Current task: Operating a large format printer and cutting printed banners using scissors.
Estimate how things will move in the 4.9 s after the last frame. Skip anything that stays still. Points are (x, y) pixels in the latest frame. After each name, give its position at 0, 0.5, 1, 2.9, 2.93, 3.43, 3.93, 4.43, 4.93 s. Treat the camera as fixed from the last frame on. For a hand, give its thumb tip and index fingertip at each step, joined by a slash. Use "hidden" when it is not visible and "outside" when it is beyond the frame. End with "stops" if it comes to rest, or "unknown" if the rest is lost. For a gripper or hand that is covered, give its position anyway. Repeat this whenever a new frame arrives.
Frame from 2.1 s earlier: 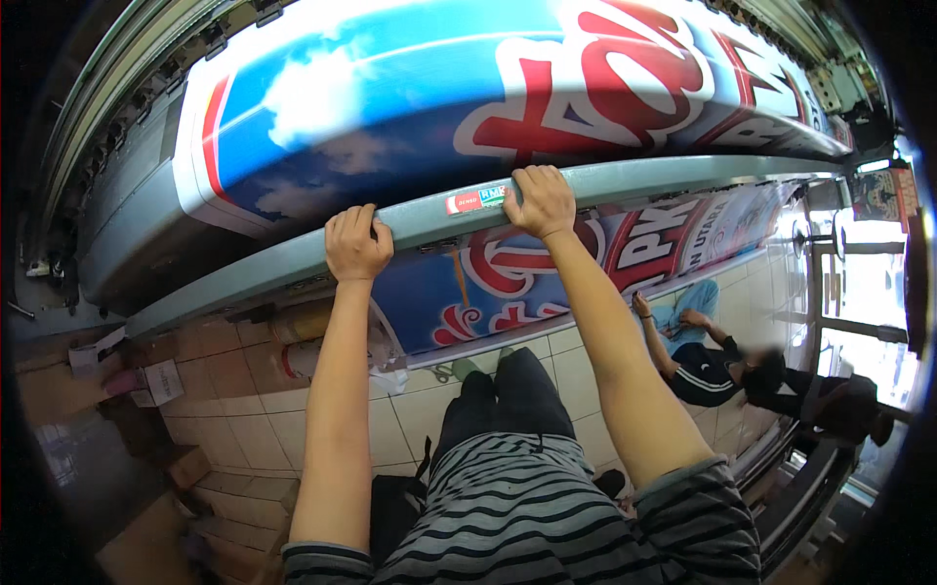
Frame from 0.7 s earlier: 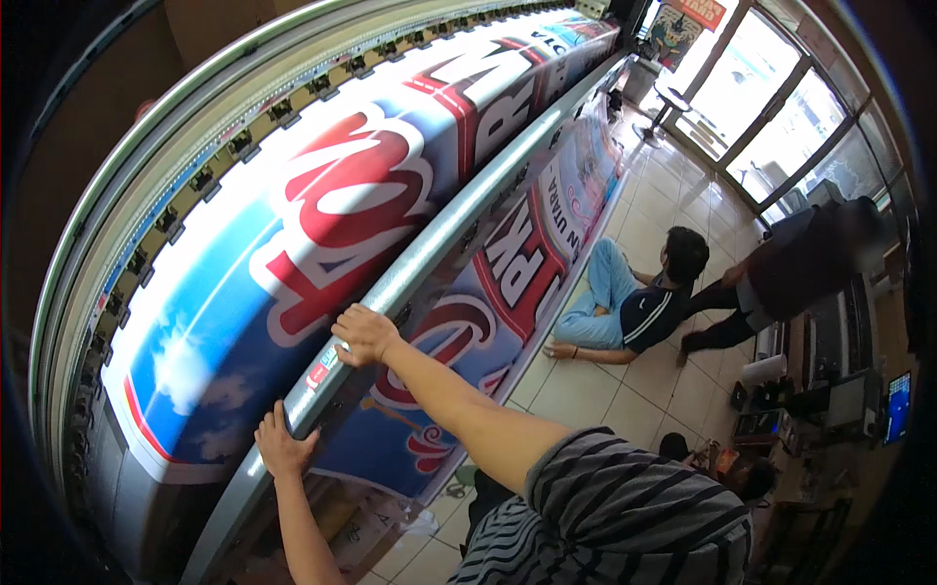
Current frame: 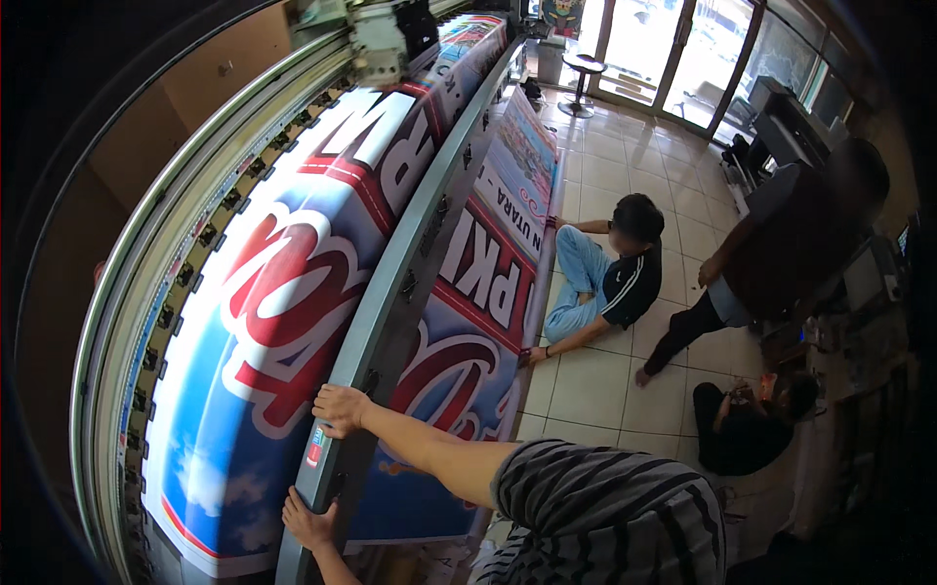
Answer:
left hand: (333, 503)/(288, 488) (332, 507)/(288, 493) (348, 518)/(300, 504) (298, 529)/(268, 533) (299, 531)/(268, 534) (316, 541)/(263, 538) (343, 530)/(288, 522) (350, 534)/(291, 527) (331, 534)/(286, 523)
right hand: (323, 429)/(324, 416) (322, 432)/(324, 420) (333, 442)/(335, 434) (597, 521)/(592, 512) (594, 516)/(588, 507) (399, 460)/(374, 439) (357, 479)/(308, 448) (361, 478)/(312, 448) (349, 483)/(309, 445)

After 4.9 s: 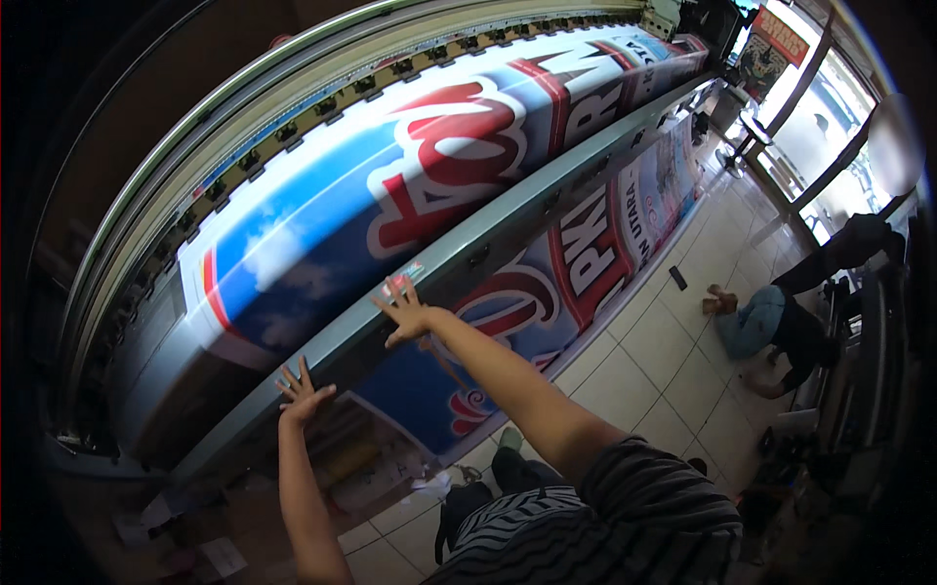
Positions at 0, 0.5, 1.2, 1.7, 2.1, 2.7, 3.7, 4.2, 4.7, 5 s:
metal scissors: (470, 474) (470, 474) (470, 474) (470, 474) (461, 467) (471, 471) (431, 433) (389, 434) (383, 433) (376, 428)
white banner edge strip: (429, 481) (429, 481) (429, 481) (429, 481) (429, 481) (429, 481) (387, 444) (395, 458) stops
left hand: (339, 390)/(298, 358) (289, 389)/(303, 391) (268, 419)/(269, 415) (256, 402)/(249, 389) (248, 401)/(240, 387) (264, 403)/(257, 397) (388, 427)/(390, 426) (396, 454)/(398, 454) stops
right hand: (390, 351)/(373, 298) (565, 499)/(570, 490) (486, 511)/(489, 504) (485, 480)/(487, 478) (465, 474)/(468, 472) (473, 474)/(479, 470) (435, 439)/(433, 430) (388, 436)/(388, 433) (379, 432)/(377, 426) (370, 426)/(367, 417)

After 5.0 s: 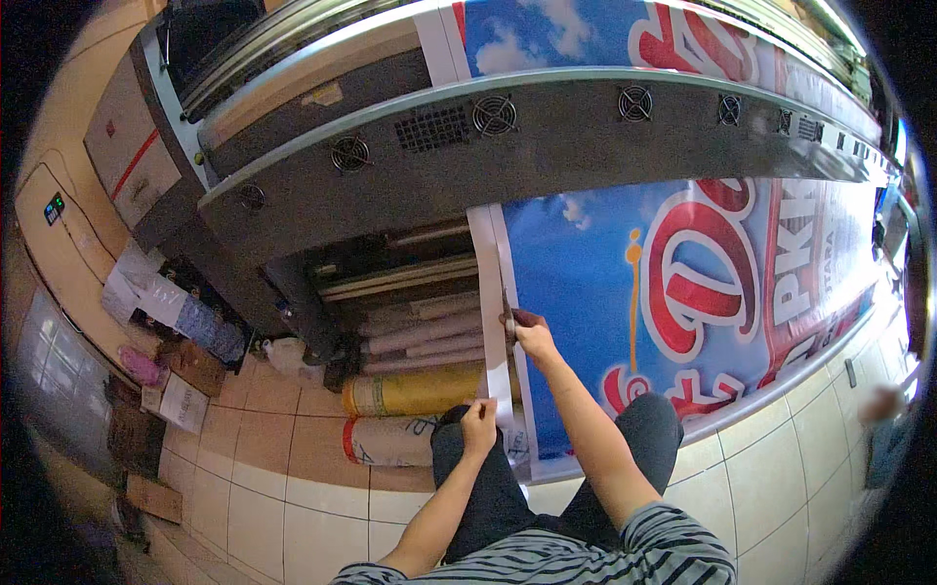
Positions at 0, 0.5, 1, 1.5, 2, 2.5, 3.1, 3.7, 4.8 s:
metal scissors: (508, 320) (502, 293) (503, 284) (555, 464) (549, 486) (541, 509) (562, 485) stops
left hand: (492, 399)/(493, 405) (491, 400)/(491, 405) (494, 400)/(492, 404) (481, 319)/(479, 312) (512, 76)/(500, 62) (513, 97)/(495, 79) (514, 118)/(500, 118) (523, 115)/(491, 132) (547, 120)/(522, 132)
right hand: (500, 317)/(500, 312) (493, 290)/(495, 288) (497, 285)/(499, 285) (557, 465)/(560, 461) (524, 500)/(531, 500) (525, 523)/(535, 523) (663, 512)/(668, 508) (741, 186)/(737, 179) (676, 102)/(683, 104)

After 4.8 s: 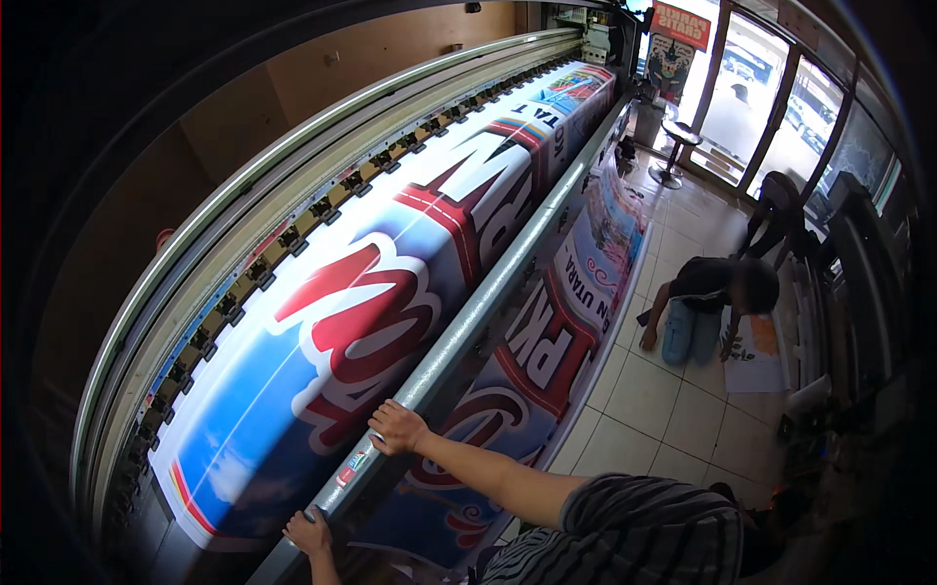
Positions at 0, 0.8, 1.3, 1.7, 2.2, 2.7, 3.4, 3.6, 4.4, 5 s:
left hand: (309, 507)/(303, 517) (317, 508)/(297, 504) (315, 496)/(298, 489) (310, 491)/(296, 487) (294, 492)/(285, 488) (297, 497)/(270, 473) (308, 513)/(293, 507) (315, 518)/(299, 513) (305, 518)/(291, 511) (310, 526)/(291, 524)
right hand: (372, 438)/(376, 425) (366, 444)/(367, 429) outside outside outside outside outside outside (381, 503)/(345, 482) (657, 501)/(659, 495)

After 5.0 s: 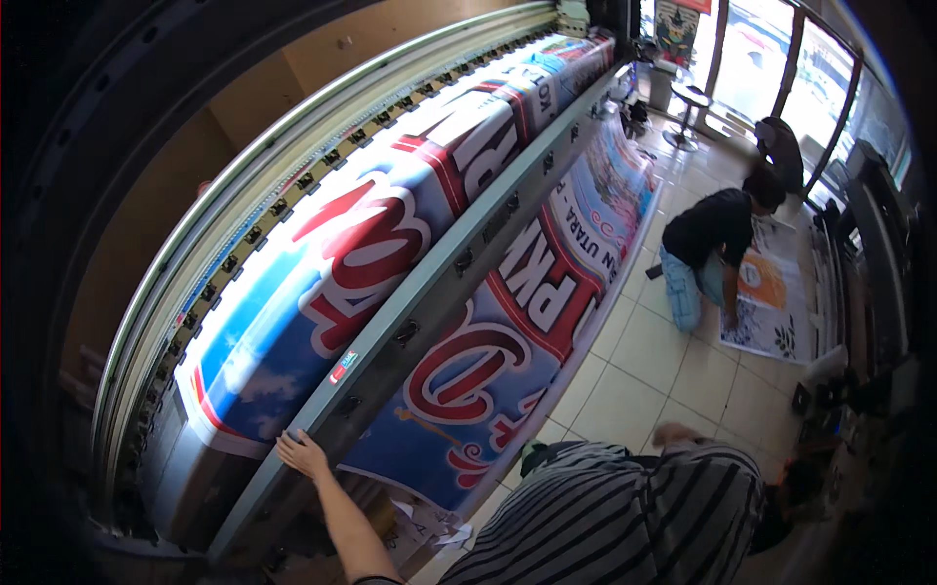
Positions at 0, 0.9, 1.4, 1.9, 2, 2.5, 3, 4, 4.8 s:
left hand: (307, 431)/(291, 431) (570, 554)/(572, 558) (618, 389)/(611, 391) (657, 356)/(650, 369) (649, 361)/(645, 380) (590, 355)/(578, 359) (413, 337)/(377, 323) (456, 305)/(414, 286) (437, 295)/(422, 287)
right hand: (651, 447)/(654, 441) (592, 397)/(580, 391) (666, 315)/(667, 317) (661, 313)/(656, 321) (660, 310)/(657, 320) (573, 307)/(563, 304) (473, 277)/(448, 252) (469, 278)/(441, 256) (455, 263)/(448, 249)

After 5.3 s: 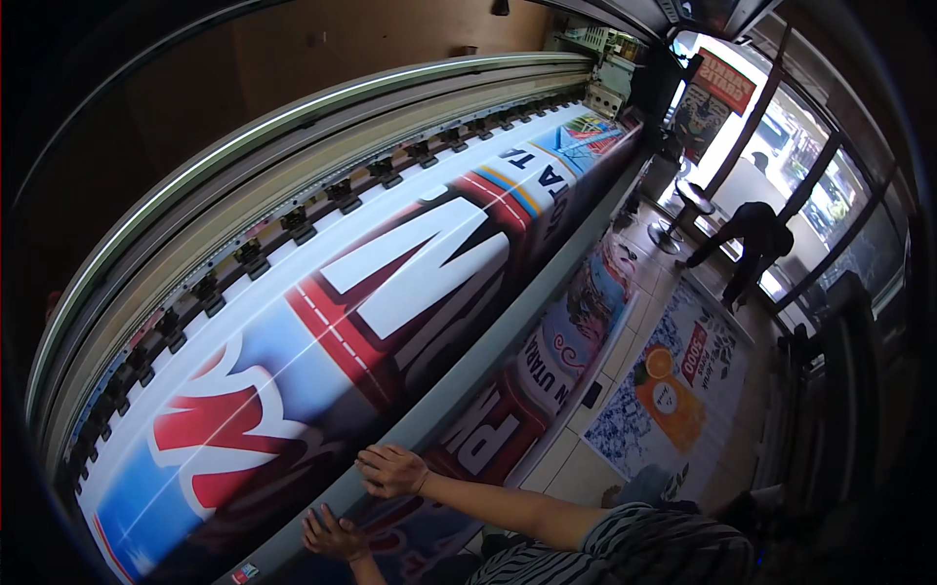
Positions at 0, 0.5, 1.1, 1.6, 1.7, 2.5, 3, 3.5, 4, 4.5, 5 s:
left hand: (343, 519)/(321, 506) (335, 516)/(312, 503) (325, 504)/(307, 500) (334, 507)/(314, 502) (334, 507)/(314, 502) (342, 499)/(320, 491) (341, 497)/(316, 488) (340, 498)/(318, 489) (341, 499)/(320, 490) (342, 499)/(318, 491) (336, 504)/(313, 495)
right hand: (365, 482)/(359, 460) (360, 482)/(357, 461) (363, 472)/(358, 458) (366, 474)/(360, 460) (366, 473)/(361, 459) (378, 462)/(370, 448) (377, 468)/(368, 446) (377, 466)/(369, 444) (377, 469)/(370, 447) (373, 472)/(366, 450) (363, 472)/(362, 453)

